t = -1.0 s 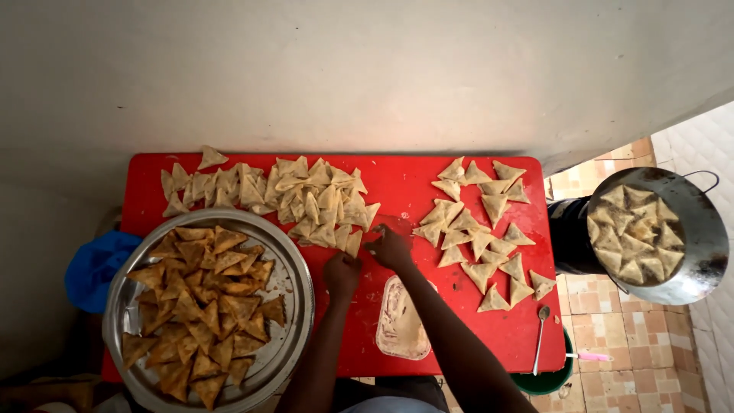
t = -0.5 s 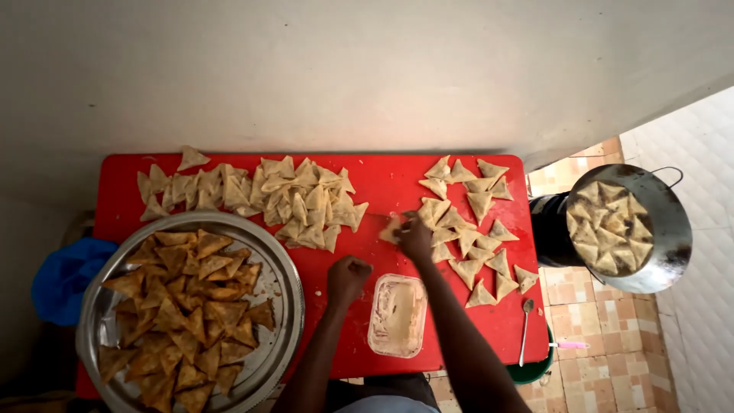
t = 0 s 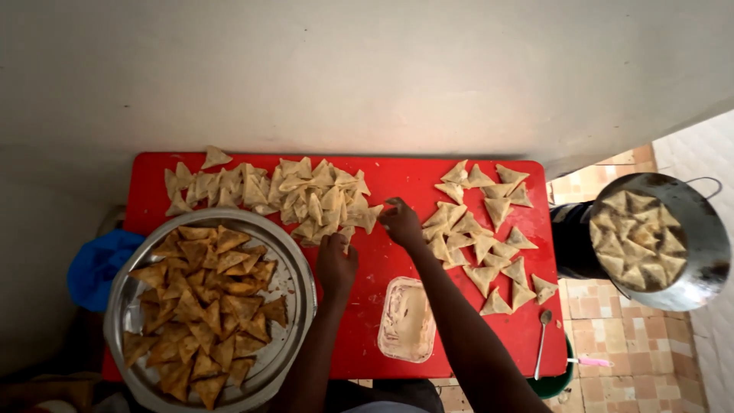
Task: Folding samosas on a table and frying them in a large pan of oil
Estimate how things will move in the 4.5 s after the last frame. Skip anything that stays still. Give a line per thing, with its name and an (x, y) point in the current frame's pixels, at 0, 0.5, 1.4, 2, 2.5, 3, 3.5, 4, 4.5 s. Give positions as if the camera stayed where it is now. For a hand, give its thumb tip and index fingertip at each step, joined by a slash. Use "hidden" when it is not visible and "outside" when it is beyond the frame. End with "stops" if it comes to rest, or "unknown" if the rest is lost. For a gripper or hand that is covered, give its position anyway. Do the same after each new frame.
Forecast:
pale raw samosa: (365, 216) (396, 195) (445, 201) (445, 201) (445, 201) (445, 201) (445, 201) hidden hidden
pale raw samosa: hidden hidden (330, 200) (389, 242) (438, 224) (438, 223) (438, 223) hidden hidden
pale raw samosa: hidden hidden hidden hidden (328, 235) (343, 230) (426, 245) (416, 224) (416, 222)
left hand: (349, 247)/(345, 243) (343, 239)/(335, 233) (330, 204)/(326, 202) (386, 244)/(375, 231) (345, 255)/(335, 246) (350, 237)/(351, 233) (340, 232)/(330, 220) (367, 272)/(372, 259) (385, 285)/(386, 273)
right hand: (380, 216)/(385, 201) (405, 198)/(415, 186) (438, 220)/(444, 210) (400, 237)/(408, 224) (403, 234)/(407, 219) (370, 230)/(380, 219) (447, 227)/(458, 217) (426, 217)/(440, 201) (435, 240)/(443, 221)

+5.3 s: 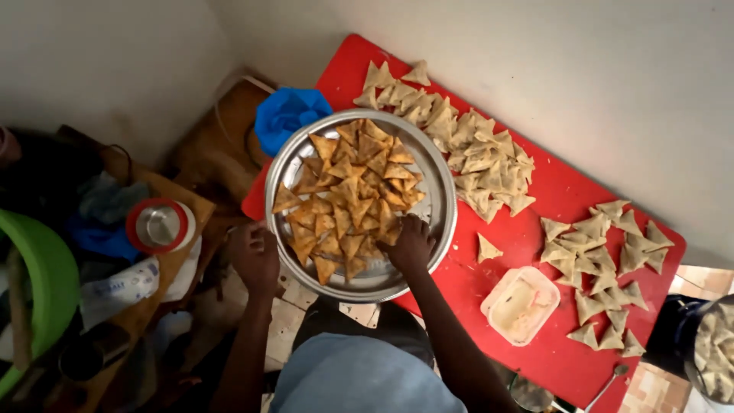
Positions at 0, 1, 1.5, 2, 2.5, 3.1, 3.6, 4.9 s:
golden fried samosa: (390, 233) (384, 217) (409, 241) stops
golden fried samosa: (352, 245) (352, 245) (371, 256) (390, 266) stops
golden fried samosa: hidden hidden hidden (349, 247) (347, 257) (374, 275) hidden (379, 269)
golden fried samosa: (325, 268) (325, 268) (325, 268) (325, 268) (325, 268) (325, 268) (327, 271) (360, 281)
left hand: (267, 230)/(268, 228) (324, 253)/(328, 242) (362, 252)/(369, 232) (382, 270)/(388, 256) (302, 252)/(300, 238) (362, 268)/(371, 250) (317, 284)/(318, 261) (349, 279)/(358, 249)
right hand: (377, 244)/(402, 220) (371, 228)/(392, 205) (426, 246)/(437, 230) (426, 254)/(434, 241) (338, 285)/(351, 251) (421, 272)/(439, 252) (348, 261)/(346, 240) (429, 255)/(435, 233)

